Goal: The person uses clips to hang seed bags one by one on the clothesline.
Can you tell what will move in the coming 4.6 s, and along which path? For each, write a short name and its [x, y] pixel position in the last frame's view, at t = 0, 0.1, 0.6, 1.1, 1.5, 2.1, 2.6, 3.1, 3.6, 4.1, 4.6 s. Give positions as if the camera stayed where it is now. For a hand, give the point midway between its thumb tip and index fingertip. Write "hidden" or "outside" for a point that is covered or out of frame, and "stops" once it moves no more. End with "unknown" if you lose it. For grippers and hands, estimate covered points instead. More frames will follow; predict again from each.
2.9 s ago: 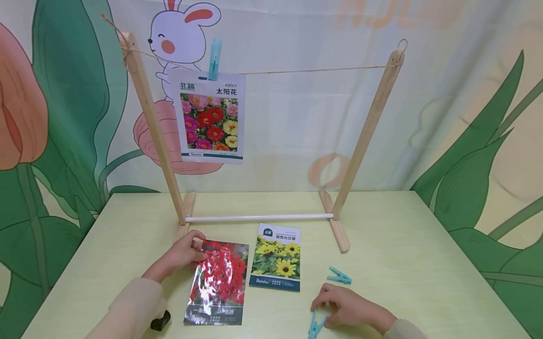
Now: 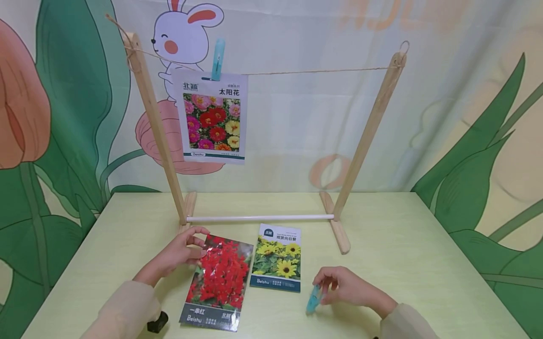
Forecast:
red flower seed packet: [219, 282] [219, 281] [221, 278] [224, 273] [226, 268] [228, 266] [230, 262] [231, 258] [231, 254] [234, 250] [234, 247]
teal clothespin: [315, 299] [315, 297] [314, 293] [313, 286] [313, 279] [313, 272] [312, 264] [311, 256] [311, 248] [311, 242] [312, 232]
left hand: [210, 233] [210, 232] [210, 230] [211, 226] [211, 224] [212, 221] [213, 218] [212, 214] [212, 211] [212, 208] [212, 204]
right hand: [306, 280] [306, 278] [305, 274] [304, 269] [304, 264] [304, 257] [303, 250] [303, 243] [304, 238] [303, 231] [305, 223]

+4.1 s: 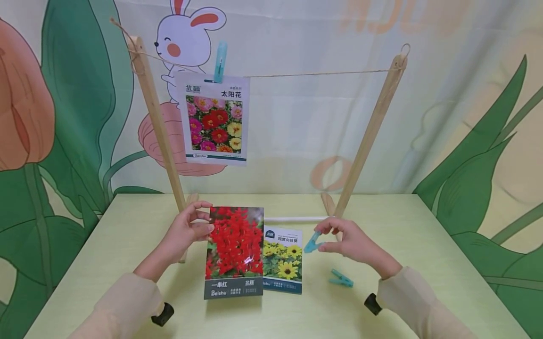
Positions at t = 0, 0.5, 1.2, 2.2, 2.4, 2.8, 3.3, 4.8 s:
red flower seed packet: [235, 251] [236, 248] [236, 240] [245, 224] [247, 223] [250, 218] [253, 215] [261, 198]
teal clothespin: [312, 243] [314, 233] [316, 218] [320, 199] [320, 196] [322, 188] [321, 180] [321, 158]
left hand: [214, 209] [214, 205] [213, 197] [218, 185] [219, 184] [221, 180] [224, 177] [231, 164]
right hand: [305, 232] [307, 224] [309, 209] [313, 192] [314, 189] [314, 182] [314, 173] [312, 154]

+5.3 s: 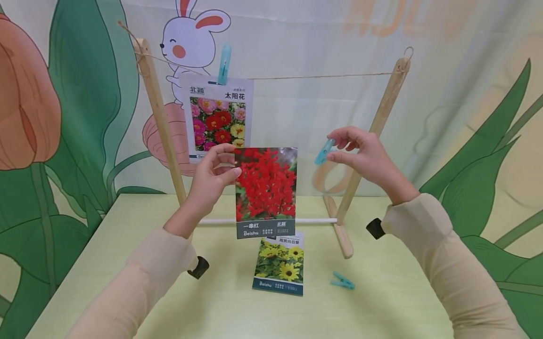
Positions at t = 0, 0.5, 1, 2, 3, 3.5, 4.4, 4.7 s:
red flower seed packet: [266, 192] [270, 184] [274, 178] [279, 169] [281, 159] [283, 154] [284, 148] [284, 147]
teal clothespin: [324, 153] [326, 143] [327, 133] [327, 114] [325, 101] [323, 93] [319, 82] [317, 77]
left hand: [236, 159] [240, 152] [243, 145] [247, 137] [248, 127] [249, 124] [250, 118] [250, 117]
right hand: [315, 149] [315, 142] [318, 133] [316, 116] [314, 103] [312, 97] [309, 87] [307, 83]

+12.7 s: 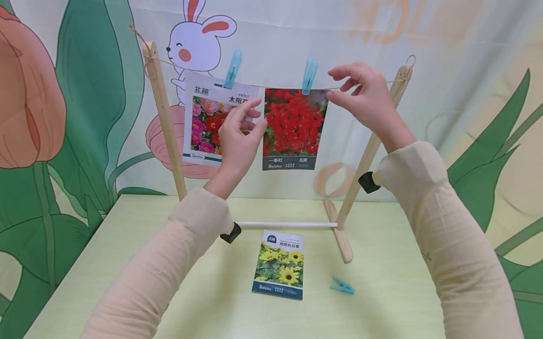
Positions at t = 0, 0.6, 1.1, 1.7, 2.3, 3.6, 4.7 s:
left hand: [259, 115] [257, 121] [255, 126] [256, 129] [255, 134] [257, 151] [257, 164]
right hand: [316, 93] [317, 105] [314, 115] [316, 124] [315, 133] [309, 159] [307, 178]

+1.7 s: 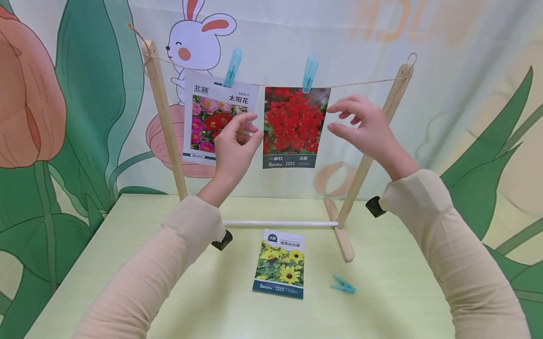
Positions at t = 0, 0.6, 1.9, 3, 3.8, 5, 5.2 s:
left hand: [256, 128] [255, 133] [257, 150] [257, 163] [256, 172] [254, 184] [254, 187]
right hand: [317, 123] [315, 132] [309, 158] [308, 177] [307, 185] [308, 200] [308, 202]

